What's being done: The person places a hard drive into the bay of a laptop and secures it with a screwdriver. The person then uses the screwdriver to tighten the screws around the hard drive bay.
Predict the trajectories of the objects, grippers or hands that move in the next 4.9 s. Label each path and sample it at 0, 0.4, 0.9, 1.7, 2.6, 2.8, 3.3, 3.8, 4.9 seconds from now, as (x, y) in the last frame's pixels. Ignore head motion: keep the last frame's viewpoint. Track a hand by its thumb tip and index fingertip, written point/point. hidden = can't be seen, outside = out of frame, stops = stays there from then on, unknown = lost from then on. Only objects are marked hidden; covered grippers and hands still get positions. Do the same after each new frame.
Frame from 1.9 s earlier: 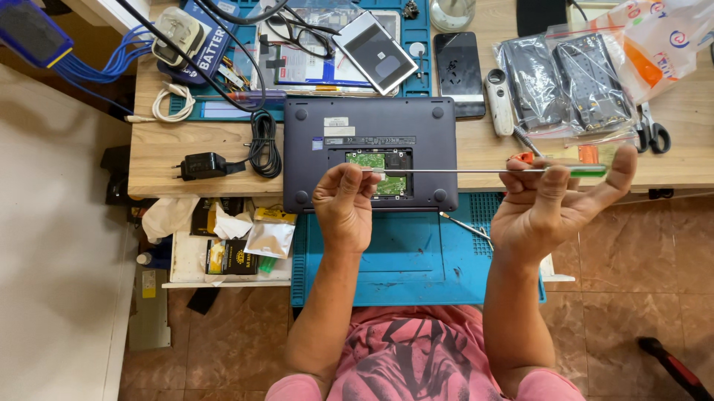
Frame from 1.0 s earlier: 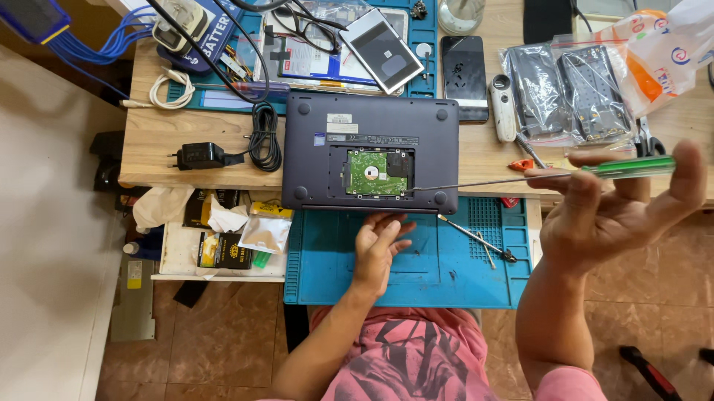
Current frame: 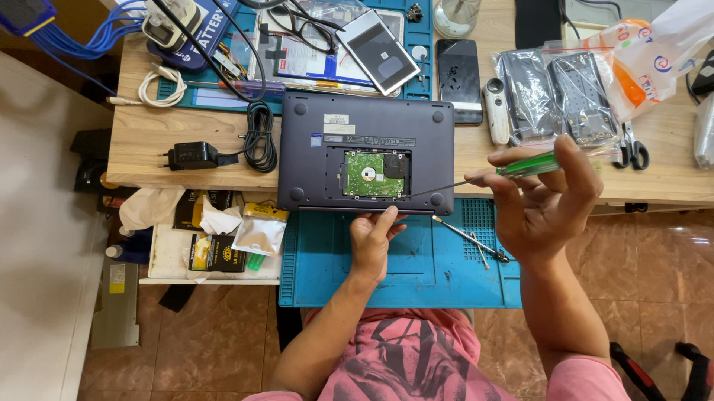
long screwdriver with green handle: (485, 177) (448, 188) (468, 188) (509, 216) (531, 202) (541, 208) (552, 207) (554, 202) (690, 132)
dark laptop with open hard drive bay: (366, 153) (366, 153) (368, 153) (390, 186) (408, 178) (408, 178) (411, 179) stops
left hand: (394, 211)/(396, 210) (396, 208)/(400, 213) (373, 201)/(372, 221) (376, 228)/(376, 218) (403, 225)/(395, 211) (404, 226)/(399, 216) (406, 227)/(403, 223) (405, 227)/(400, 220) (408, 233)/(404, 220)
right hand: (497, 173)/(561, 149) (452, 205)/(470, 171) (486, 201)/(505, 164) (525, 224)/(575, 201) (533, 222)/(574, 187) (527, 210)/(593, 206) (563, 212)/(611, 202) (573, 215)/(590, 196) outside

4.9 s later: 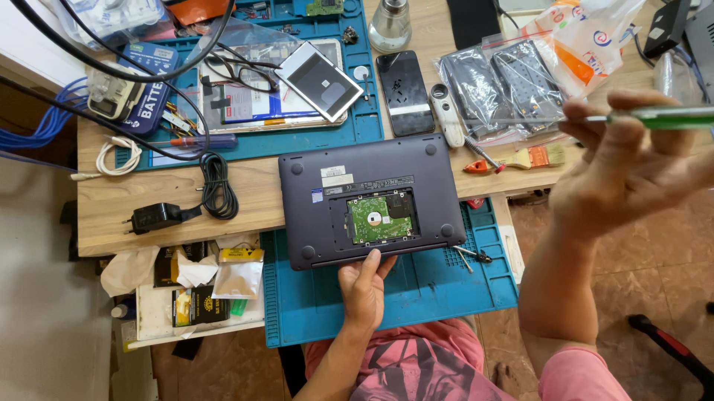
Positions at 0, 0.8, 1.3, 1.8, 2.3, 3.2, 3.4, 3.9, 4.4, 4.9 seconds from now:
long screwdriver with green handle: (608, 118) (494, 53) (526, 64) (533, 115) (516, 157) (491, 171) (488, 176) (479, 167) (495, 143) (467, 144)
left hand: (378, 253)/(372, 241) (398, 279)/(401, 277) (384, 219)/(388, 225) (405, 120)/(401, 107) (360, 164)/(363, 160) (354, 185)/(340, 161) (356, 182)/(342, 162) (311, 209)/(311, 168) (365, 227)/(337, 184) (364, 227)/(335, 186)
right hand: (640, 117)/outside (522, 46)/(557, 30) (580, 53)/(629, 40) (612, 113)/(659, 108) (599, 154)/(641, 147) (567, 163)/(606, 155) (565, 167)/(612, 156) (551, 158)/(593, 141) (522, 128)/(585, 94) (483, 133)/(532, 96)

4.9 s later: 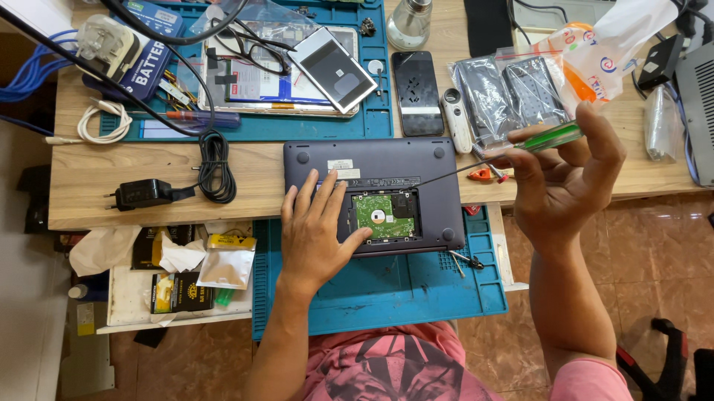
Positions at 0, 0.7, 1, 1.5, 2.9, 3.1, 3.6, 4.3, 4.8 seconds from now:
long screwdriver with green handle: (499, 157) (467, 166) (484, 159) (486, 171) (492, 159) (500, 156) (626, 226) (599, 232) (536, 231)
left hand: (370, 228)/(345, 183) (450, 192)/(446, 157) (458, 173)/(461, 160) (461, 188)/(457, 166) (345, 187)/(343, 171) (370, 160)/(371, 141) (414, 104)/(419, 101) (430, 92)/(427, 99) (392, 231)/(380, 203)
right hand: (515, 147)/(576, 117) (467, 153)/(507, 130) (511, 158)/(519, 113) (481, 161)/(519, 143) (492, 171)/(524, 131) (485, 169)/(541, 115) (669, 230)/outside (671, 239)/outside (609, 231)/(657, 224)

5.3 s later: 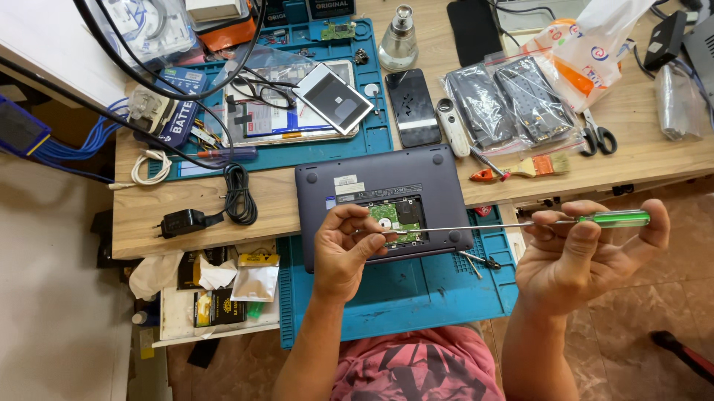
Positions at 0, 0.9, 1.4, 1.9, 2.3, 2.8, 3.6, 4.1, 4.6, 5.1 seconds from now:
long screwdriver with green handle: (527, 225) (479, 172) (349, 96) (295, 96) (289, 97) (338, 93) (385, 133) (352, 107) (276, 104) (269, 103)
left hand: (381, 238)/(367, 217) (327, 222)/(319, 201) (330, 214)/(307, 183) (329, 214)/(306, 183) (329, 215)/(305, 183) (282, 190)/(278, 171) (274, 192)/(276, 186) (292, 197)/(280, 176) (305, 202)/(290, 180) (303, 202)/(289, 180)
right hand: (591, 217)/(648, 208) (529, 151)/(592, 131) (371, 83)/(385, 35) (313, 85)/(314, 36) (303, 86)/(304, 40) (358, 64)/(377, 15) (422, 112)/(466, 78) (383, 84)/(403, 42) (289, 87)/(284, 41) (282, 90)/(270, 44)

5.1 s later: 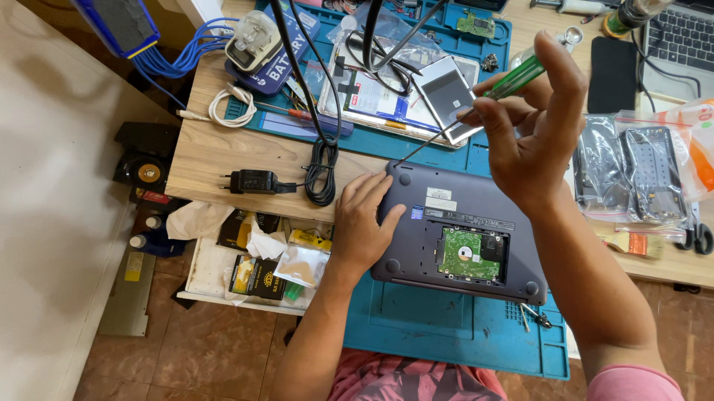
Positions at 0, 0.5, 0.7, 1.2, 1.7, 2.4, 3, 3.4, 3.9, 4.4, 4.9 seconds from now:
long screwdriver with green handle: (472, 110) (449, 105) (450, 100) (462, 105) (454, 113) (452, 124) (456, 117) (462, 119) (462, 116) (494, 132) (709, 292)
left hand: (401, 206)/(391, 177) (400, 206)/(391, 177) (401, 206)/(392, 178) (402, 205)/(392, 177) (403, 206)/(393, 176) (403, 207)/(393, 177) (403, 208)/(393, 177) (404, 208)/(393, 177) (405, 207)/(395, 178) (413, 198)/(401, 169) (466, 185)/(457, 159)
right hand: (485, 97)/(539, 49) (451, 78)/(487, 38) (470, 75)/(492, 25) (471, 76)/(503, 34) (449, 90)/(479, 53) (434, 94)/(472, 53) (453, 88)/(465, 49) (451, 84)/(479, 53) (458, 88)/(467, 51) (487, 122)/(542, 72) outside

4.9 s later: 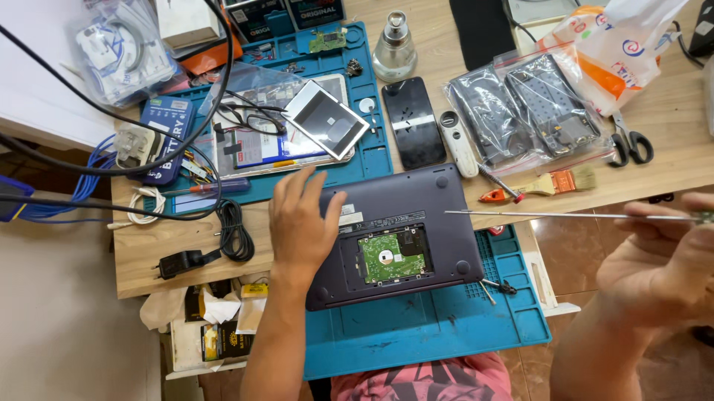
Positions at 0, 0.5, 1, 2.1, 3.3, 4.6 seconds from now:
long screwdriver with green handle: (591, 216) (621, 232) (617, 229) (616, 233) (571, 202) (475, 197)
left hand: (343, 196)/(326, 175) (403, 133)/(404, 121) (387, 120)/(402, 103) (391, 110)/(395, 110) (433, 205)/(427, 199) (345, 250)/(328, 201)
right hand: (710, 228)/(687, 202) (703, 231)/(676, 230) (688, 226)/(660, 229) (682, 229)/outside (653, 193)/(710, 185) (525, 182)/(584, 149)

